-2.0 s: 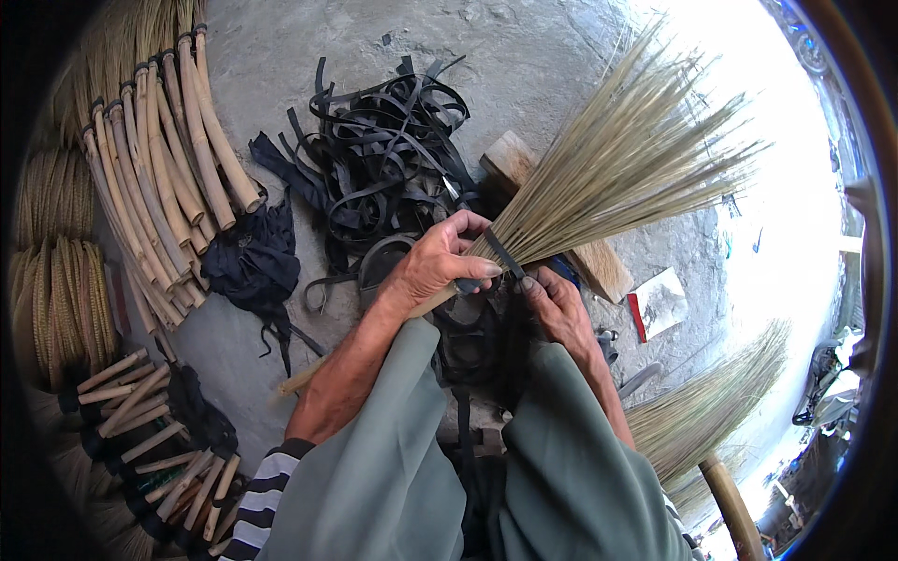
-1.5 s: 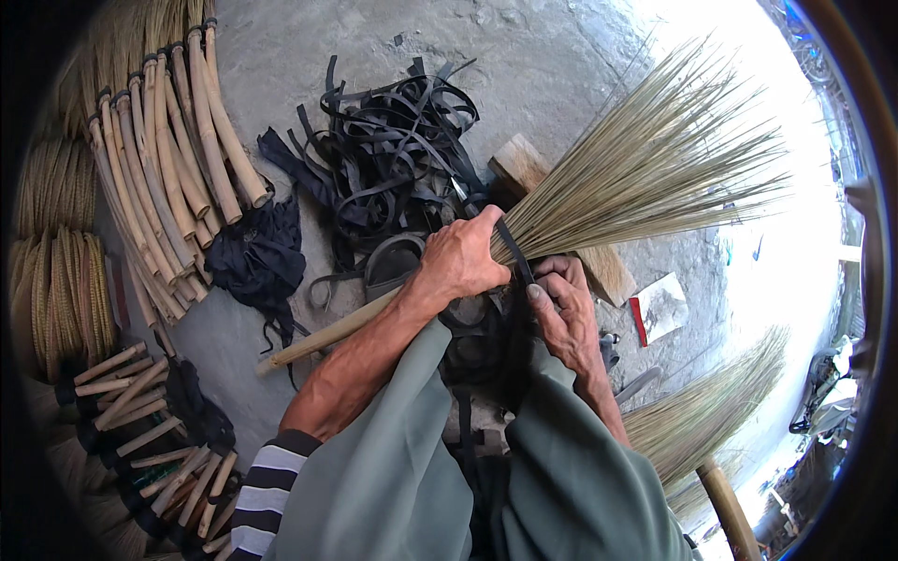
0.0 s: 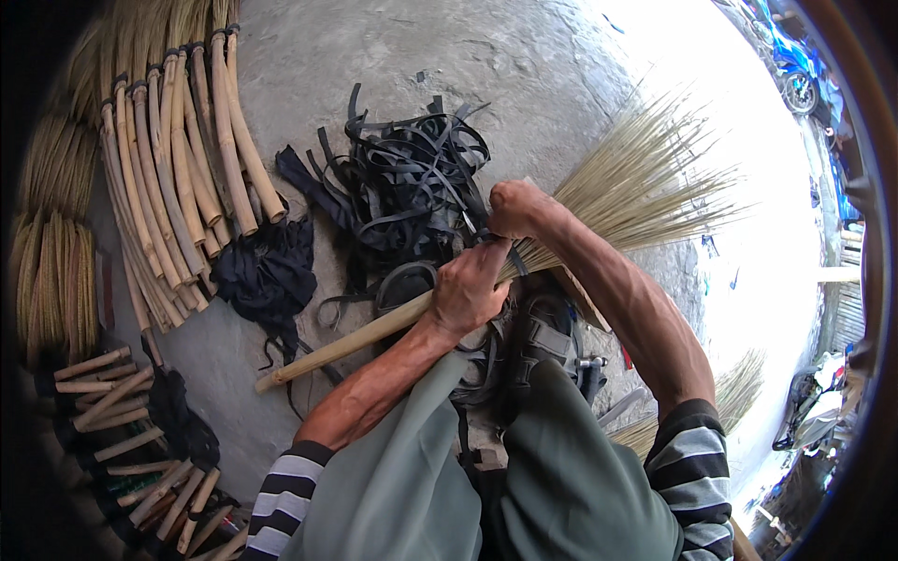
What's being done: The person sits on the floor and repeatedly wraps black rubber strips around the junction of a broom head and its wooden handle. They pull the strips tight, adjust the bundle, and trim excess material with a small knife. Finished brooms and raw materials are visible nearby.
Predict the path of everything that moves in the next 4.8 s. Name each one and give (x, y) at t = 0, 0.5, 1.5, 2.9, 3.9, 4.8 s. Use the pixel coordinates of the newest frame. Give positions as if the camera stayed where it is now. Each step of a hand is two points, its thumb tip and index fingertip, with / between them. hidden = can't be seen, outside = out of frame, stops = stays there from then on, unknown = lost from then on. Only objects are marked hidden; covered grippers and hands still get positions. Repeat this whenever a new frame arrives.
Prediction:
grass broom with wooden handle: (540, 251) (544, 251) (540, 248) (536, 275) (537, 236) (545, 239)
black rubber strip: (515, 257) (526, 261) (518, 260) (514, 288) (524, 251) (529, 254)
left hand: (506, 282)/(506, 235) (507, 283)/(510, 238) (506, 279)/(506, 233) (505, 313)/(516, 289) (504, 269)/(506, 227) (535, 272)/(529, 228)
right hand: (497, 225)/(501, 220) (541, 210)/(545, 207) (592, 245)/(580, 256) (536, 308)/(528, 326) (555, 272)/(545, 277) (534, 274)/(543, 269)

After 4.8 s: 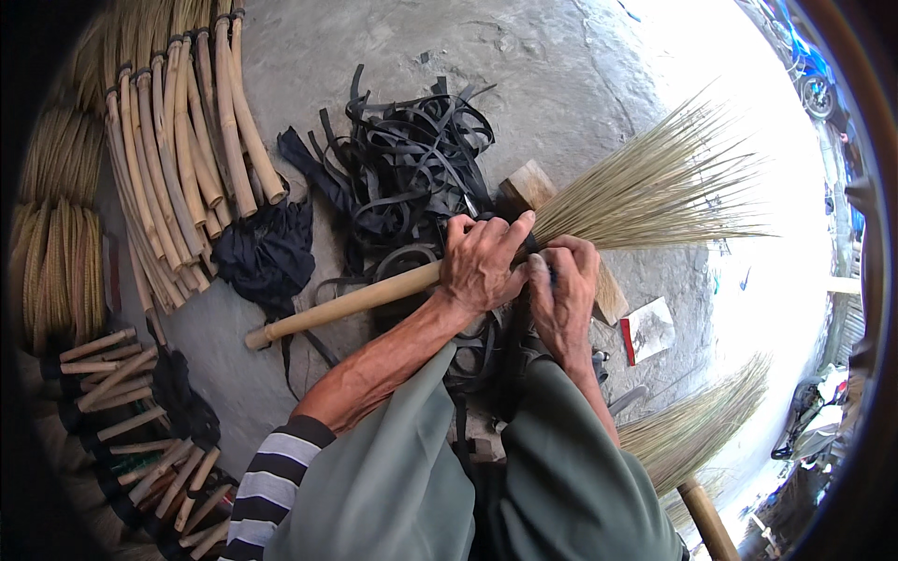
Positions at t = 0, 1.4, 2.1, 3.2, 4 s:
right hand: (535, 262)/(544, 257) (548, 269)/(550, 253) (540, 278)/(538, 249) (649, 348)/(651, 343) (639, 339)/(641, 337)

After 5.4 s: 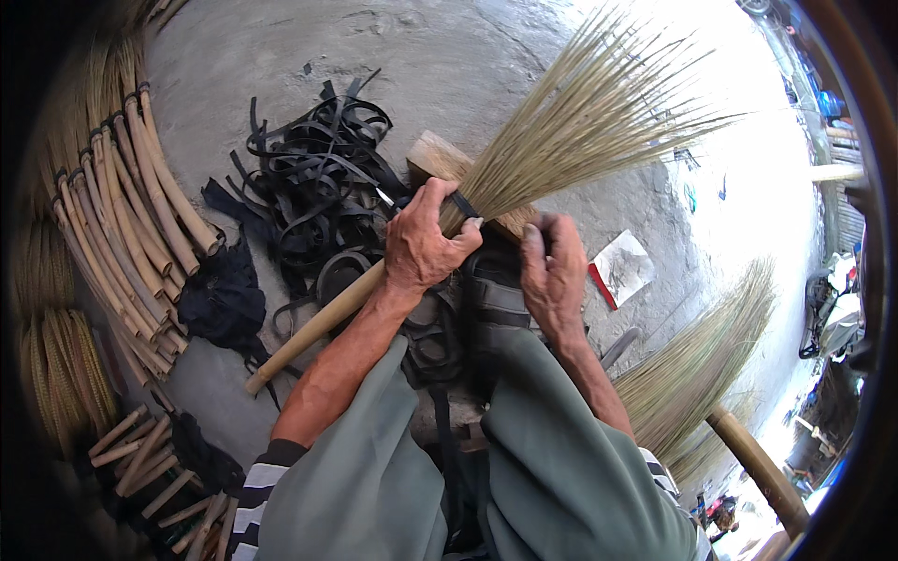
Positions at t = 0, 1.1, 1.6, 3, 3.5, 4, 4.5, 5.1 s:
black-handled hammer: hidden hidden hidden (592, 345) (516, 240) (520, 242) (528, 234) (534, 232)
left hand: (471, 219)/(454, 188) (470, 217)/(465, 190) (472, 218)/(469, 197) (470, 210)/(468, 201) (471, 210)/(469, 200) (473, 211)/(469, 201) (473, 212)/(467, 197) (479, 218)/(467, 189)
right hand: (531, 232)/(538, 230) (484, 215)/(498, 210) (490, 218)/(492, 205) (582, 377)/(592, 367) (528, 279)/(540, 258) (542, 277)/(552, 252) (551, 272)/(557, 248) (551, 267)/(561, 254)

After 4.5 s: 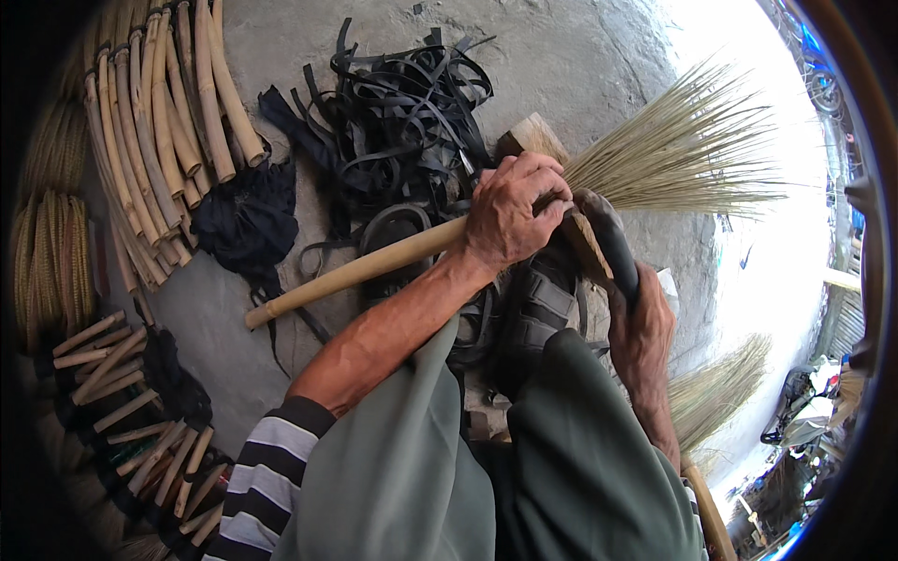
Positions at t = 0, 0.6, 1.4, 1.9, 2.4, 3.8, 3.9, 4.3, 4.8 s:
grass broom with wooden handle: (578, 180) (580, 179) (575, 184) (567, 187) (555, 173) (572, 207) (575, 207) (572, 194) (565, 183)
black rubber strip: hidden (565, 199) (566, 198) (554, 192) (543, 180) (563, 210) (566, 211) (562, 199) (557, 187)
black-handled hammer: (613, 245) (612, 244) (598, 244) (601, 314) (586, 349) (607, 349) stops
left hand: (559, 207)/(559, 191) (563, 214)/(562, 183) (562, 221)/(559, 175) (518, 234)/(512, 178) (504, 183)/(494, 184) (523, 251)/(521, 197) (524, 245)/(521, 194) (532, 235)/(522, 185) (538, 224)/(515, 189)
right hand: (614, 287)/(627, 266) (612, 282)/(624, 272) (598, 281)/(611, 268) (589, 345)/(597, 345) (566, 380)/(576, 385) (518, 279)/(527, 274) (519, 279)/(528, 274) (582, 308)/(585, 302) (649, 318)/(653, 315)

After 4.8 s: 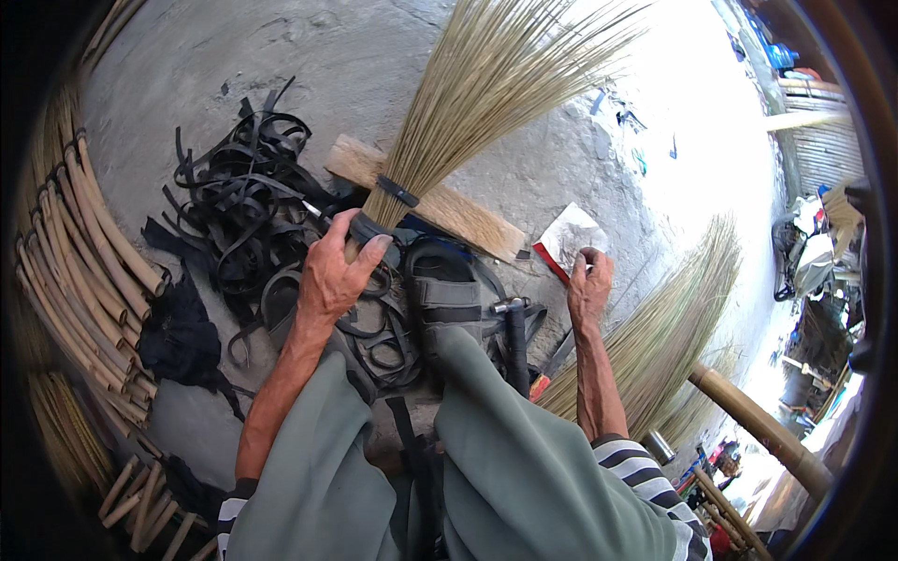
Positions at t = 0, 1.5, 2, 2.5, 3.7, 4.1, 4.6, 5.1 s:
black rubber strip: (397, 191) (408, 185) stops
black-handled hammer: (515, 341) (515, 341) (515, 341) (515, 341) hidden hidden (529, 319) (525, 307)
left hand: (387, 237)/(363, 212) (396, 240)/(367, 198) (397, 239)/(369, 197) (398, 239)/(374, 203) (389, 237)/(384, 218) stops
right hand: (580, 259)/(584, 254) (580, 247)/(580, 241) (592, 234)/(590, 242) (408, 231)/(420, 229) (394, 233)/(409, 228) (406, 250)/(410, 228) (517, 356)/(537, 332) (519, 338)/(532, 318)

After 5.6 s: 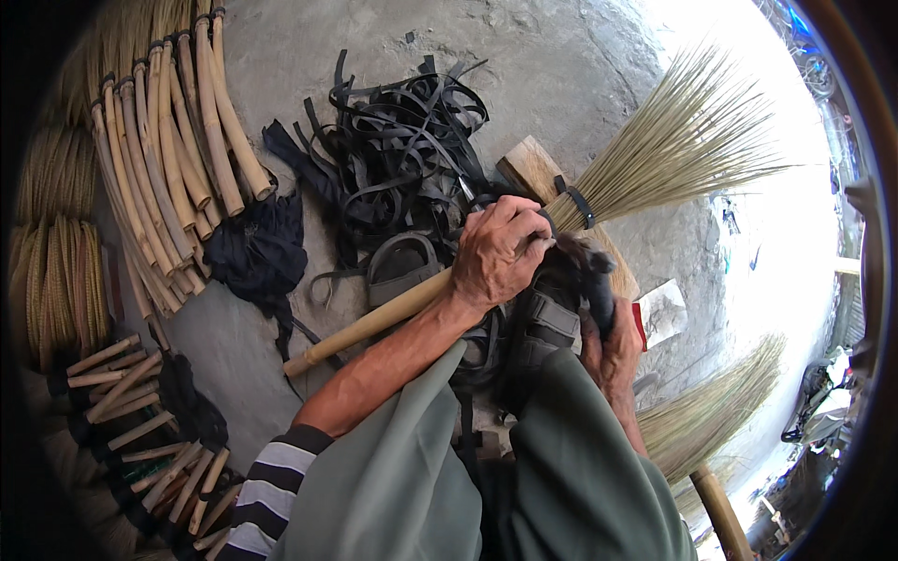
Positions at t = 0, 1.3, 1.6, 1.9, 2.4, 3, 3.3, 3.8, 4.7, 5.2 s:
grass broom with wooden handle: (584, 203) (583, 201) (583, 200) (582, 201) (582, 202) (573, 220) (570, 227) (570, 229) (560, 232) (552, 233)
black rubber strip: (579, 206) (579, 203) (578, 202) (578, 202) (579, 203) (564, 230) (560, 235) (565, 247) (570, 284) (687, 320)
black-handled hammer: (596, 288) (627, 282) (625, 287) (588, 281) (594, 311) (601, 327) (606, 338) (614, 359) stops
left hand: (545, 243)/(543, 230) (548, 252)/(531, 210) (551, 254)/(530, 209) (546, 251)/(529, 207) (546, 253)/(530, 198) (539, 264)/(523, 213) (528, 269)/(514, 225) (527, 274)/(521, 231) (529, 271)/(522, 228) (524, 265)/(519, 215)
right hand: (584, 313)/(599, 296) (592, 301)/(608, 282) (591, 305)/(609, 284) (578, 309)/(592, 294) (579, 338)/(594, 334) (579, 315)/(601, 284) (571, 266)/(565, 280) (563, 262)/(588, 257) (610, 327)/(609, 334) (684, 332)/(672, 350)

